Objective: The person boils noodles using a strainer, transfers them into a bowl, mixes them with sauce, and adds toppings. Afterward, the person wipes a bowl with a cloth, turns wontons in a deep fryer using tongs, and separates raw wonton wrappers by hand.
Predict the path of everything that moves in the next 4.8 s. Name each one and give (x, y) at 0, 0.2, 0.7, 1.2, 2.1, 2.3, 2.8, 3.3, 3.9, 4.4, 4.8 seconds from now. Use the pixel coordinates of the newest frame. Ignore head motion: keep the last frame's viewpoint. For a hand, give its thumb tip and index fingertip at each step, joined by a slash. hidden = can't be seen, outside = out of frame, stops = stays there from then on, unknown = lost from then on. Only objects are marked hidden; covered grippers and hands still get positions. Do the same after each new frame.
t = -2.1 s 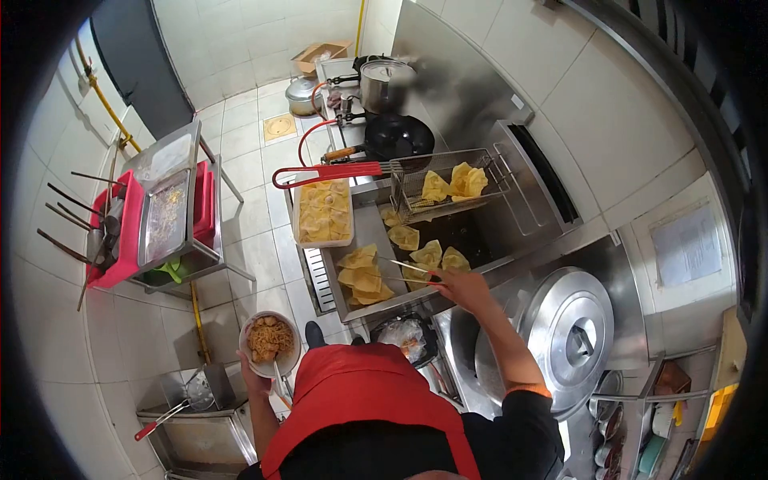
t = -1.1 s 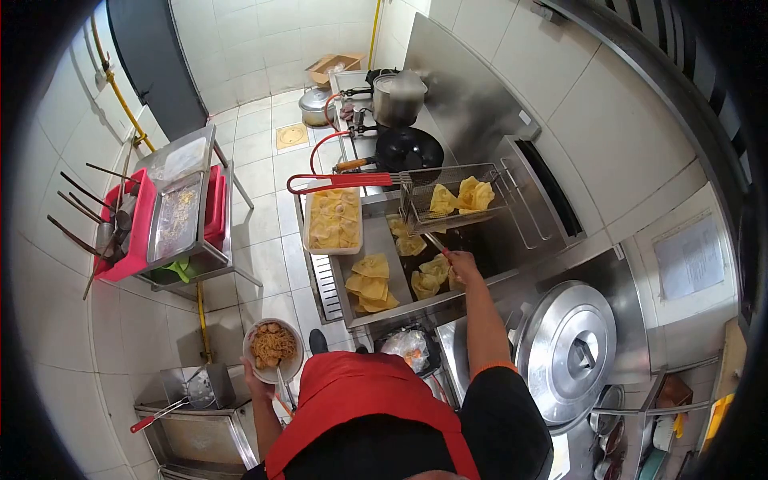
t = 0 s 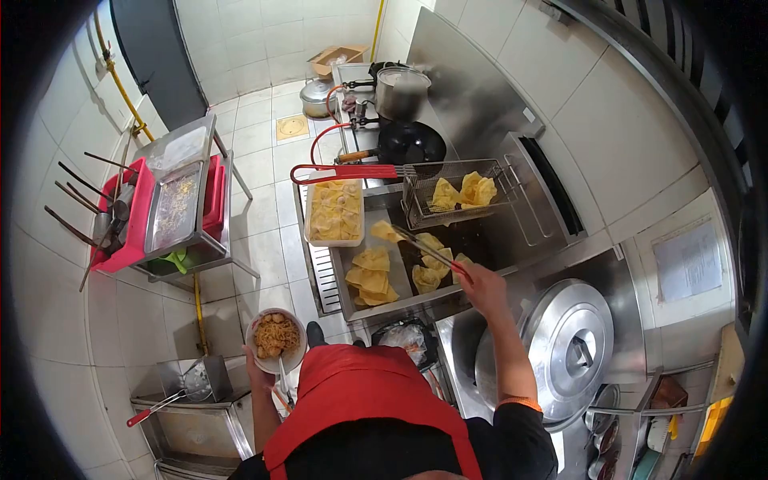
red-handled metal tongs: (434, 253) (425, 275) (494, 266) (481, 263) (468, 271) (472, 268) (493, 247) (487, 238) (461, 228) (485, 265) (534, 268)
fried wonton: (385, 230) (376, 257) stops
bunch of fried wontons: (437, 270) (437, 270) (437, 270) (441, 268) (428, 274) (434, 271) (469, 227) (471, 225) (469, 224) (483, 247) (524, 234)
right hand: (460, 277)/(461, 265) (443, 289)/(442, 276) (501, 275)/(512, 269) (496, 269)/(503, 266) (483, 270)/(486, 271) (494, 268)/(495, 272) (504, 255)/(504, 265) (487, 246)/(485, 251) (463, 226)/(457, 232) (486, 284)/(489, 288) (548, 294)/(548, 292)

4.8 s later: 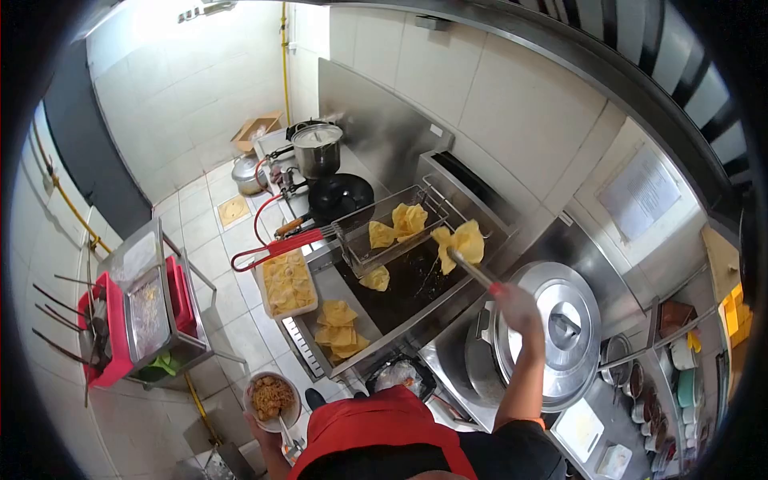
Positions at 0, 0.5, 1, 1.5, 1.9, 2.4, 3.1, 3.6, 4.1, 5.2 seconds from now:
white bowl of noodles with spoon: (271, 401) (268, 413) (264, 415) (261, 411) (264, 418) (265, 411) (266, 414) (262, 416) (262, 418) (272, 408)
red-handled metal tongs: (476, 272) (405, 223) (439, 269) (397, 288) (375, 285) (417, 295) (419, 289) (432, 291) (425, 290) (453, 193)
bunch of fried wontons: (460, 245) (373, 231) (365, 240) stops
fried wonton: (376, 278) (376, 278) (376, 278) (376, 278) (376, 271) (391, 283) (389, 293) (397, 301) (391, 305) (401, 215)
left hand: (244, 413)/(255, 395) (241, 426)/(252, 409) (238, 431)/(249, 414) (235, 427)/(246, 409) (239, 434)/(249, 416) (240, 424)/(251, 406) (241, 428)/(253, 412) (239, 433)/(248, 416) (237, 433)/(247, 417) (246, 421)/(257, 404)
right hand: (498, 291)/(499, 289) (434, 217)/(436, 209) (465, 274)/(473, 276) (409, 296)/(405, 304) (380, 289)/(378, 292) (429, 304)/(430, 314) (441, 294)/(444, 302) (448, 287)/(449, 295) (446, 286)/(440, 280) (492, 193)/(485, 187)

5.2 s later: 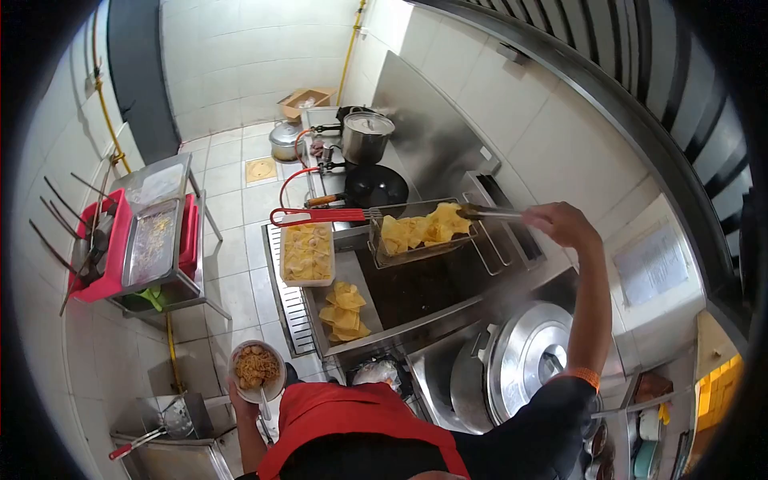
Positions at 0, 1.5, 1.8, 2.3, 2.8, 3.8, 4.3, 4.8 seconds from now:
white bowl of noodles with spoon: (257, 371) outside outside outside hidden hidden hidden hidden
red-handled metal tongs: (502, 214) (436, 248) (442, 321) hidden hidden hidden hidden hidden
fried wonton: (450, 220) (446, 250) hidden hidden hidden hidden hidden hidden
left hand: (227, 377)/(243, 363) outside/(288, 479) outside outside outside unknown
right hand: (534, 224)/(529, 217) (443, 258)/(461, 249) (356, 455)/(357, 454) outside outside unknown

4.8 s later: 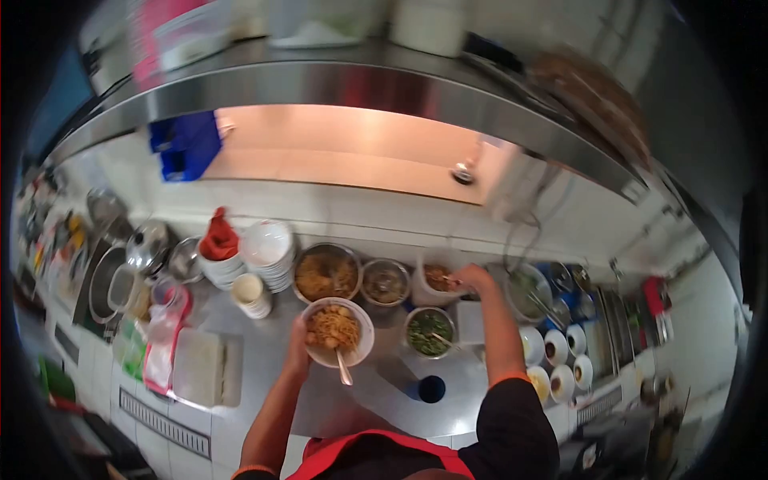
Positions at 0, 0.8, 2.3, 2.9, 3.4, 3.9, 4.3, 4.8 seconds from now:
white bowl of noodles with spoon: (336, 332) (420, 266) (287, 132) (287, 132) (287, 132) (287, 132) hidden hidden
small metal spoon: (449, 280) (461, 233) (444, 282) hidden hidden hidden hidden hidden
left hand: (302, 318)/(322, 308) (375, 252)/(391, 247) unknown
right hand: (451, 280)/(455, 286) (470, 255)/(467, 254) unknown

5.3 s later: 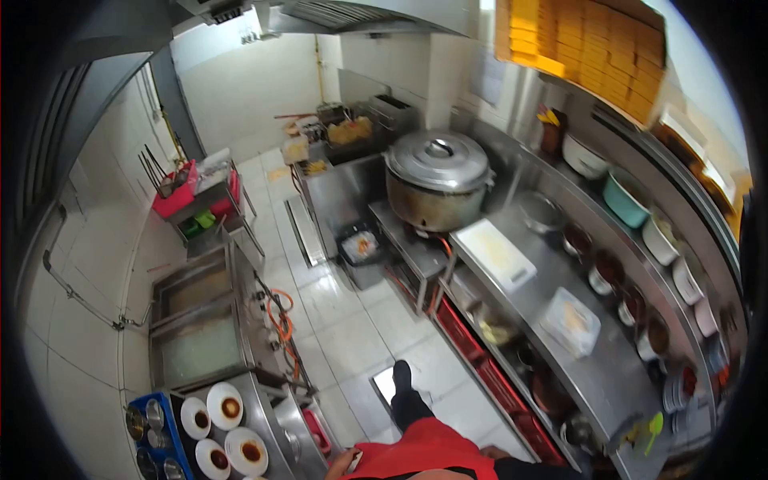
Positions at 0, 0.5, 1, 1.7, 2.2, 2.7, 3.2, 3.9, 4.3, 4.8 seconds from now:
raw wonton: hidden hidden hidden hidden hidden (283, 94) (299, 108) (306, 88) stops
raw wonton: hidden hidden hidden hidden hidden hidden hidden (296, 150) (297, 143) (341, 146)
left hand: (357, 450)/(360, 454) (321, 344)/(325, 350) (278, 219)/(278, 226) (280, 149)/(281, 145) (284, 146)/(289, 142) (293, 132)/(295, 133) (294, 141)/(298, 139) (291, 150)/(294, 150) (293, 135)/(295, 135) (290, 147)/(296, 141)
right hand: (482, 456)/(476, 456) (443, 345)/(441, 348) (341, 218)/(342, 223) (290, 142)/(293, 142) (288, 143)/(291, 145) (300, 135)/(304, 136) (317, 150)/(321, 148) (295, 140)/(298, 140) (296, 138)/(298, 140) (336, 146)/(345, 147)

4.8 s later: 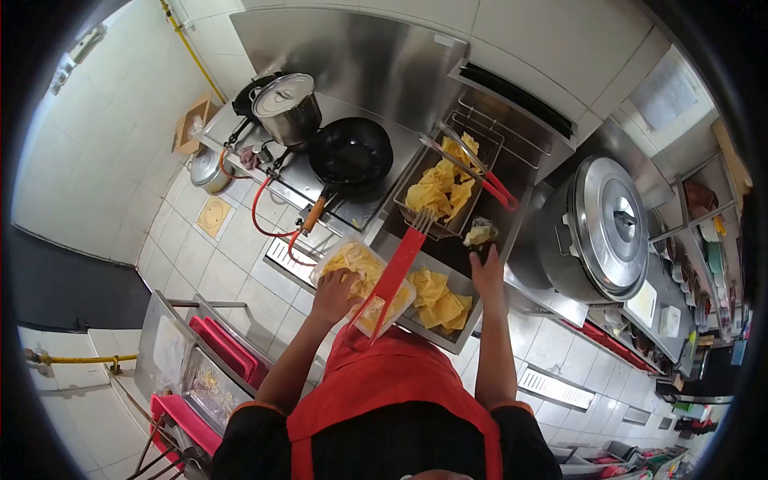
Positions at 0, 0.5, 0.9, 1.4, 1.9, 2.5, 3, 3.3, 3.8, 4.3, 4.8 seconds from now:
raw wonton: hidden hidden (365, 275) (454, 251) (456, 233) hidden hidden hidden hidden hidden hidden
raw wonton: hidden hidden hidden hidden (374, 291) (471, 254) (481, 242) (481, 242) hidden hidden hidden
raw wonton: hidden hidden hidden hidden hidden hidden (400, 294) (409, 297) (465, 243) (460, 245) hidden
left hand: (360, 301)/(357, 276) (352, 293)/(352, 285) (353, 264)/(355, 262) (368, 299)/(365, 281) (356, 277)/(359, 279) (376, 307)/(372, 290) (370, 276)/(371, 278) (380, 291)/(383, 288) (337, 285)/(333, 266) (341, 277)/(338, 271) (324, 267)/(323, 265)
right hand: (474, 253)/(488, 245) (396, 294)/(397, 282) (384, 283)/(385, 264) (467, 263)/(470, 260) (395, 285)/(398, 267) (487, 249)/(491, 246) (402, 291)/(408, 276) (423, 290)/(416, 289) (481, 241)/(481, 242) (383, 297)/(374, 291) (382, 298)/(380, 291)

